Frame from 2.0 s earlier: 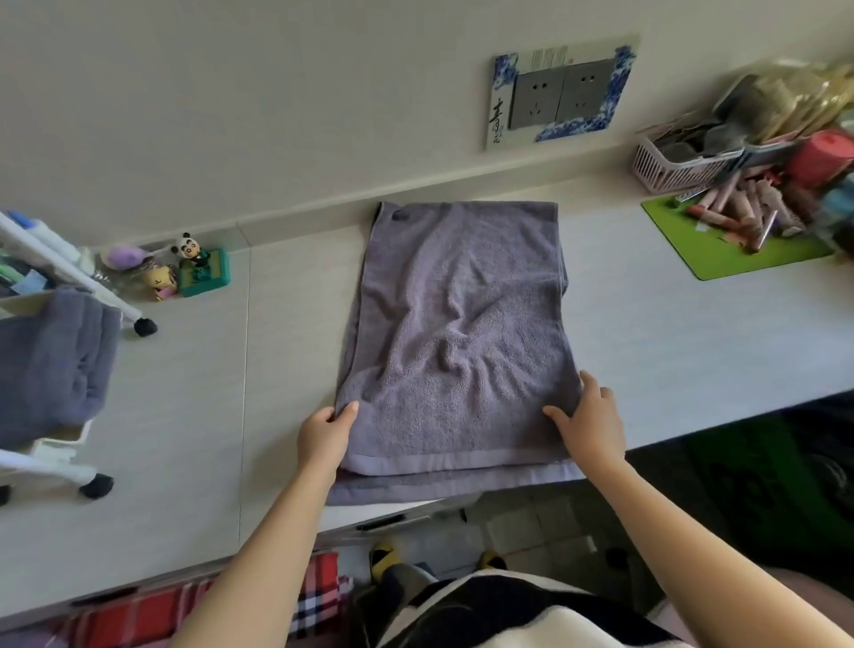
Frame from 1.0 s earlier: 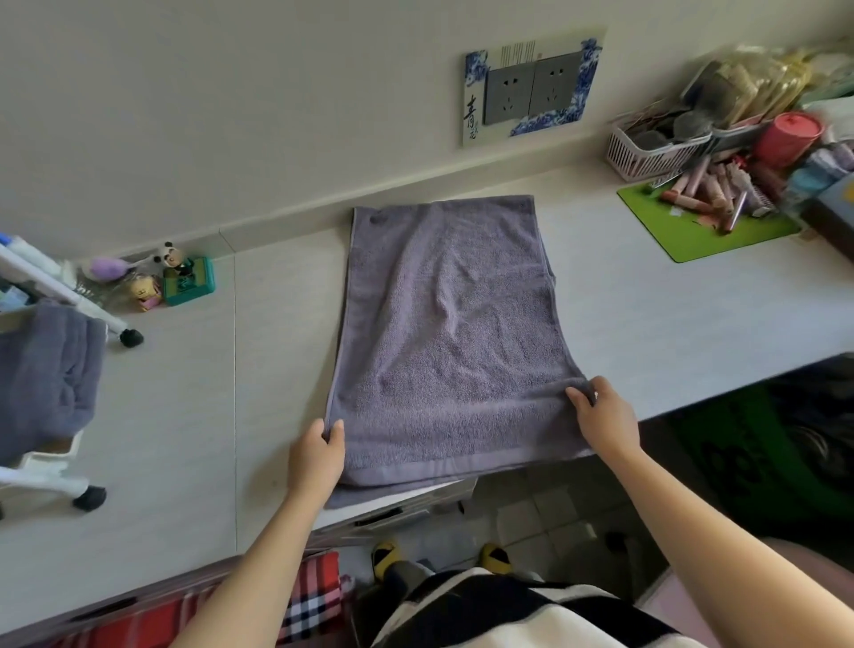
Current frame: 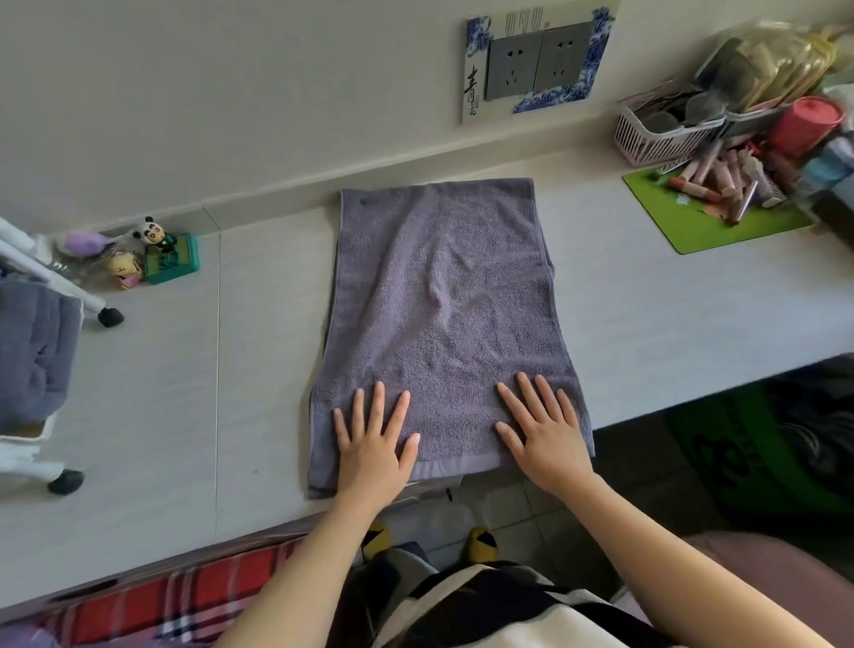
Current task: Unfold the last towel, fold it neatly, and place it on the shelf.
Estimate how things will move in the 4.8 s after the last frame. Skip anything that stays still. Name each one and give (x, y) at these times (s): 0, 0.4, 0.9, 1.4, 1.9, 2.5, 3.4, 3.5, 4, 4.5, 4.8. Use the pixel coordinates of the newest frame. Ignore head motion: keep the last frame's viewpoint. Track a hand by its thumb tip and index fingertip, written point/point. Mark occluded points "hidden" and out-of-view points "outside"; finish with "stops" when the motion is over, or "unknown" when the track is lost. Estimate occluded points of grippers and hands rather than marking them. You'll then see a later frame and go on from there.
purple-gray towel: (443, 325) (443, 325) (443, 325) (443, 325) (443, 325) (447, 307) (423, 255) (422, 246) (429, 266) (439, 300) (439, 300)
left hand: (414, 439)/(401, 400) (407, 389)/(392, 354) (399, 274)/(393, 254) (408, 280)/(397, 259) (364, 228)/(344, 218) (338, 188)/(337, 193) (241, 76)/(244, 76) (243, 75)/(252, 66) (316, 166)/(298, 151) (401, 340)/(387, 300) (427, 398)/(426, 376)
right hand: (499, 419)/(503, 382) (466, 381)/(473, 350) (450, 319)/(466, 292) (446, 316)/(466, 293) (481, 241)/(499, 228) (499, 171)/(503, 170) (562, 22)/(559, 5) (554, 19)/(549, 3) (482, 130)/(484, 99) (482, 307)/(488, 289) (480, 367)/(483, 363)

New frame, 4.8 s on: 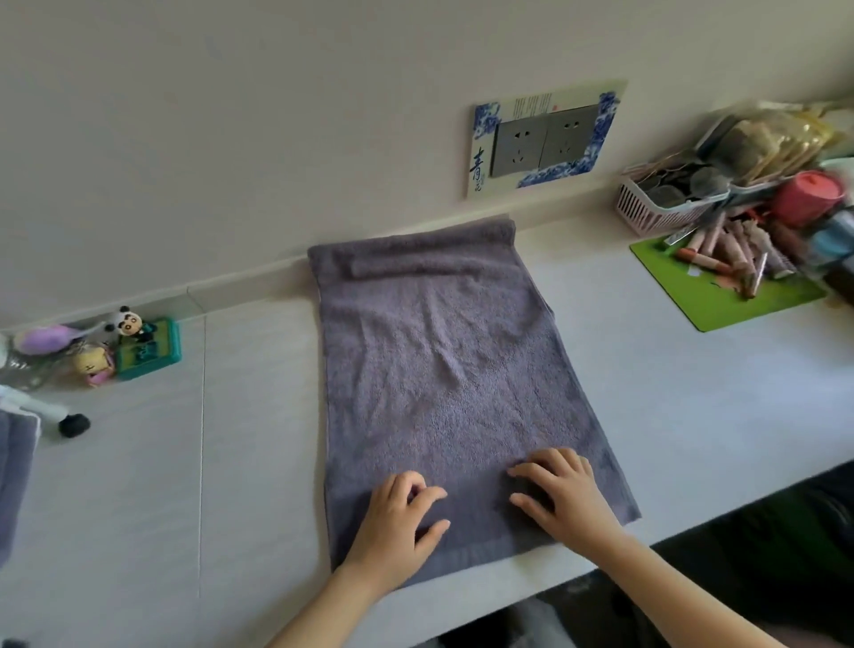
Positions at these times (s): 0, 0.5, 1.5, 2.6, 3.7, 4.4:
purple-gray towel: (454, 390) (454, 390) (451, 366) (438, 199) (393, 84) (387, 198)
left hand: (449, 523)/(445, 494) (453, 553)/(443, 536) (466, 450)/(448, 476) outside outside outside
right hand: (509, 486)/(509, 474) (531, 526)/(528, 515) (504, 468)/(489, 434) outside outside outside

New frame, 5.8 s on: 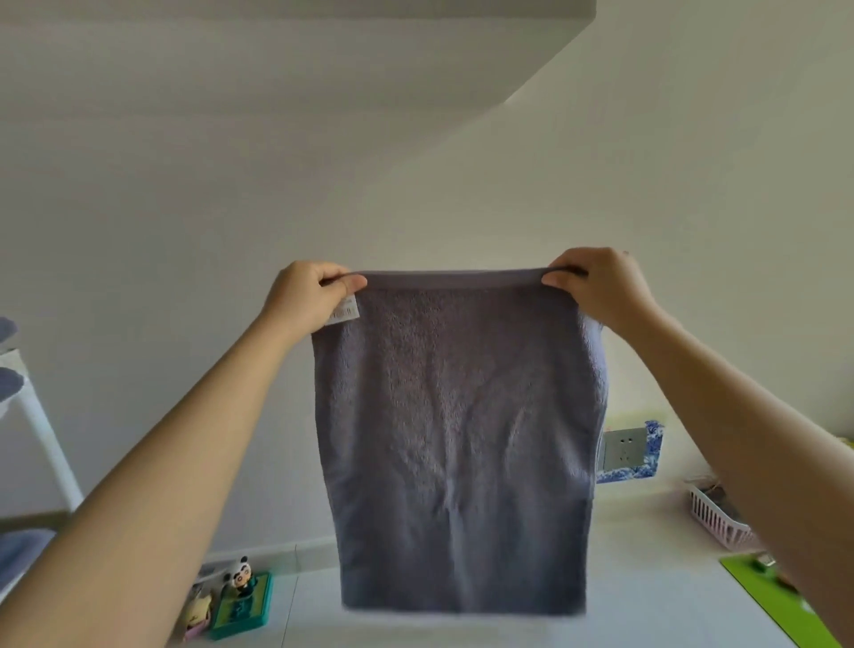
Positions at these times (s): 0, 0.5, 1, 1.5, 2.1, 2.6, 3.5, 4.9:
purple-gray towel: (460, 444) (498, 605) outside outside outside outside outside outside
left hand: (364, 277)/(361, 283) (373, 580)/(376, 603) outside outside outside outside outside outside
right hand: (547, 272)/(545, 273) (623, 559)/(631, 570) outside outside outside outside outside outside

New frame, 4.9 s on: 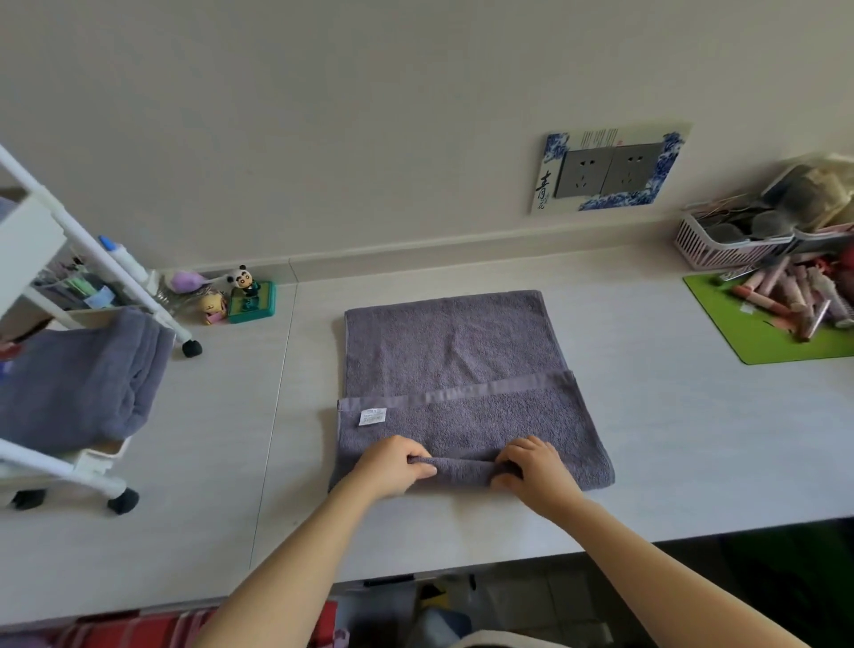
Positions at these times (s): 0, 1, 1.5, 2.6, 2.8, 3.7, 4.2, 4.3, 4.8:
purple-gray towel: (462, 390) (445, 425) (451, 425) (469, 418) (472, 412) (516, 401) (533, 413) (532, 415) (523, 416)
left hand: (434, 465)/(429, 465) (406, 363)/(396, 367) (408, 360)/(403, 359) (387, 382)/(370, 400) (387, 376)/(388, 380) (569, 361)/(541, 349) (550, 358)/(563, 365) (527, 368)/(534, 356) (531, 405)/(528, 369)
right hand: (491, 472)/(497, 461) (463, 360)/(478, 361) (479, 356)/(514, 357) (437, 378)/(445, 355) (441, 381)/(447, 363) (618, 398)/(561, 404) (564, 421)/(574, 415) (568, 427)/(578, 418) (559, 403)/(576, 377)

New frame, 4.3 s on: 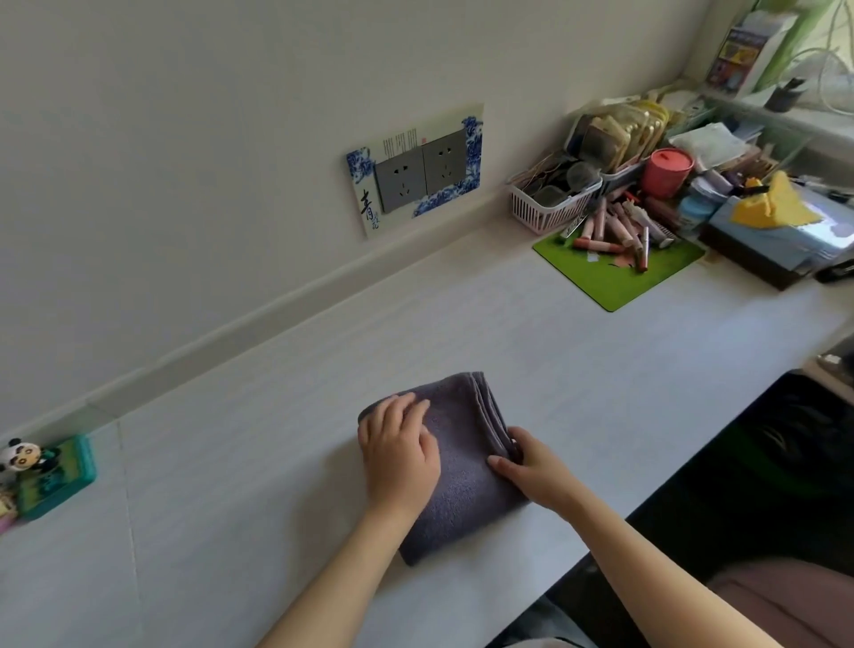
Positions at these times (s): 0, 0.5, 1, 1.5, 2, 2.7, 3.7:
purple-gray towel: (451, 461) (443, 467) (444, 462) (410, 476) (131, 612) outside outside
left hand: (424, 425)/(427, 404) (446, 452)/(429, 411) (418, 450)/(393, 415) (383, 487)/(372, 499) outside unknown
right hand: (490, 460)/(495, 441) (471, 446)/(476, 402) (462, 439)/(477, 400) (420, 450)/(437, 436) (134, 569)/(123, 492) outside outside

